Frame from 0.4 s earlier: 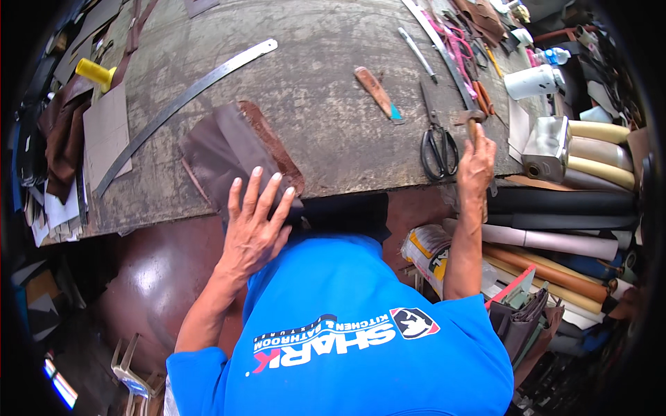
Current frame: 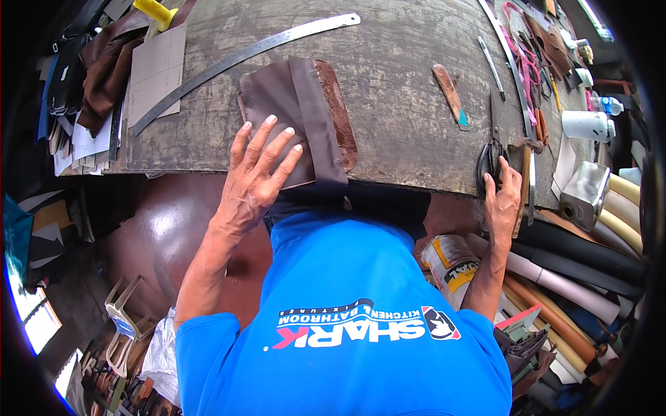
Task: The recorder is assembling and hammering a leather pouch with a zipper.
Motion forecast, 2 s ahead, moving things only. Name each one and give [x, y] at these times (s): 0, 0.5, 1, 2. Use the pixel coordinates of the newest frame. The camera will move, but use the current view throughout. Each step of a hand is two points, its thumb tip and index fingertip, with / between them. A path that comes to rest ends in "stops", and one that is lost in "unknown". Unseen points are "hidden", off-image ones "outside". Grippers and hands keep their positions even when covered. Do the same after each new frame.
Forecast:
brown leather pouch with dark lining: [297, 123] [273, 119] [271, 120] [277, 123]
black-handled scissors: [494, 146] [498, 172] [381, 222] [349, 217]
left hand: [275, 170]/[298, 150] [224, 164]/[222, 143] [262, 181]/[245, 172] [284, 195]/[273, 186]
right hand: [491, 175]/[503, 158] [504, 194]/[518, 172] [409, 263]/[411, 220] [378, 247]/[375, 211]

